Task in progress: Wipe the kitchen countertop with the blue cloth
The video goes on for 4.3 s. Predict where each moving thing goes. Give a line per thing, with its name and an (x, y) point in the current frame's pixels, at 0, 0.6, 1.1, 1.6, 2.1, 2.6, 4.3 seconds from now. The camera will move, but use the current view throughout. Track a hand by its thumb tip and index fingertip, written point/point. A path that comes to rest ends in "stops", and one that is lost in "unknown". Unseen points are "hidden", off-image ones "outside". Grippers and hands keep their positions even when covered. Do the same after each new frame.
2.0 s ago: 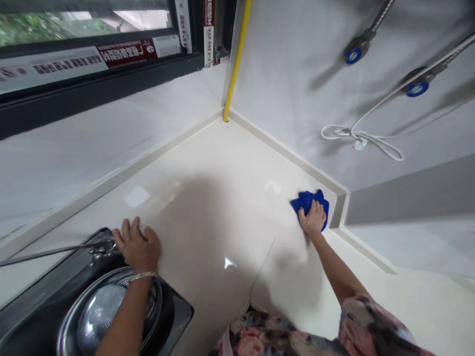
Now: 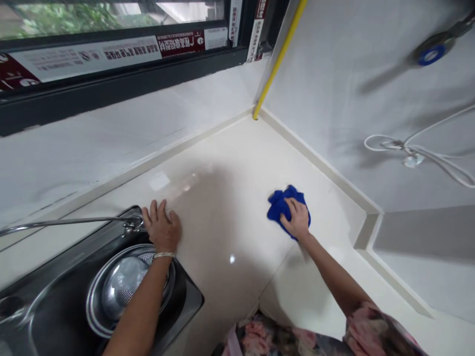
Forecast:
blue cloth: (288, 210) (238, 199) (252, 255) (305, 207) (216, 222) (288, 273) (324, 270)
right hand: (281, 214)/(282, 200) (232, 215)/(227, 195) (252, 279)/(243, 254) (290, 206)/(301, 193) (207, 245)/(203, 219) (288, 293)/(282, 268) (315, 280)/(317, 257)

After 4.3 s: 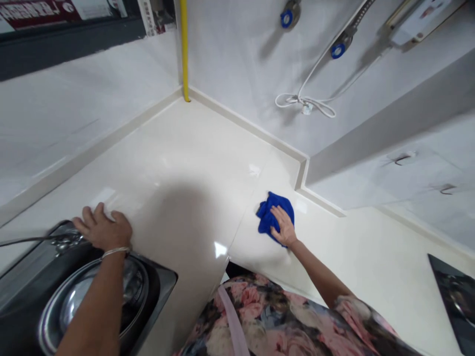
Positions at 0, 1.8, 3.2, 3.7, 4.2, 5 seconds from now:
blue cloth: (275, 217) (243, 224) (188, 229) (290, 245) (299, 221) (336, 271)
left hand: (121, 212)/(102, 204) (112, 211)/(97, 206) (115, 213)/(97, 202) unknown
right hand: (271, 227)/(268, 209) (244, 240)/(235, 223) (180, 252)/(171, 229) (279, 248)/(285, 232) (284, 217)/(296, 209) (318, 272)/(327, 256)

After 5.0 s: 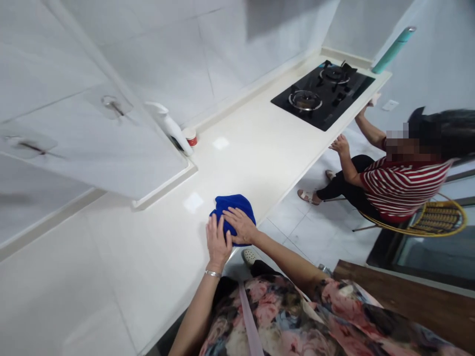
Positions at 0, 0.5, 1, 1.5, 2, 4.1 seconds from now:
blue cloth: (233, 218) (239, 206) (272, 173) (283, 157) (255, 197) (222, 211)
left hand: (227, 231)/(221, 215) (247, 213)/(246, 199) (278, 181)/(280, 170) (290, 164)/(288, 155) (257, 209)/(262, 197) (226, 211)/(231, 203)
right hand: (228, 235)/(220, 216) (285, 240)/(278, 238) (289, 254)/(281, 248) (310, 260)/(301, 252) (289, 253)/(281, 248) (248, 254)/(241, 248)

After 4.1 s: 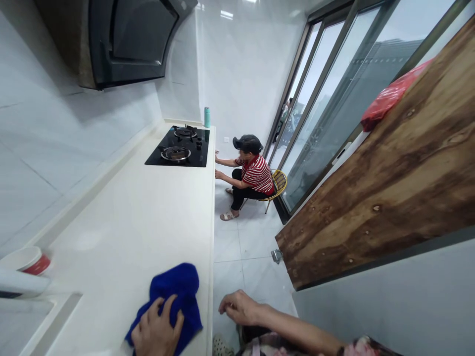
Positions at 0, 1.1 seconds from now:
blue cloth: (168, 309) (191, 263)
left hand: (174, 301)/(174, 288) (196, 284)/(182, 267)
right hand: (228, 313)/(219, 318) (193, 277)/(184, 261)

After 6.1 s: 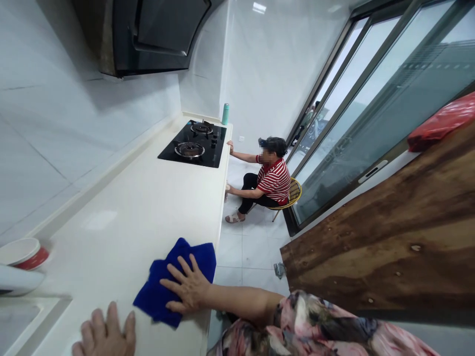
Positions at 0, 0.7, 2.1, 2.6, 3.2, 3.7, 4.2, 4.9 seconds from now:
blue cloth: (176, 282) (190, 254) (143, 283) (177, 301) (118, 312) outside (130, 355) outside
right hand: (163, 316)/(160, 285) (189, 268)/(184, 249) (129, 316)/(110, 308) (169, 326)/(151, 317) (84, 347)/(95, 308) outside outside/(110, 355) outside

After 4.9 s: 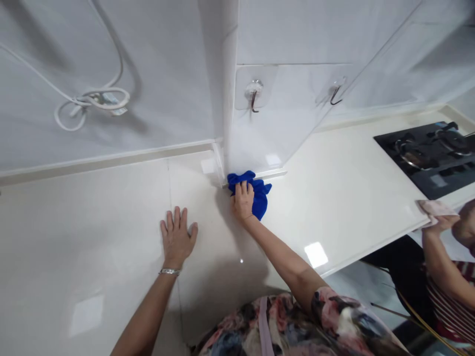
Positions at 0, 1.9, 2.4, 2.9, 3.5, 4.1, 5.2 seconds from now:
blue cloth: (249, 194) (285, 245) (378, 231) (329, 250) (243, 256) (317, 237) (329, 288)
right hand: (235, 196)/(237, 180) (273, 258)/(271, 241) (367, 224)/(373, 220) (311, 253)/(313, 249) (226, 285)/(220, 263) (297, 239)/(302, 225) (344, 286)/(328, 276)

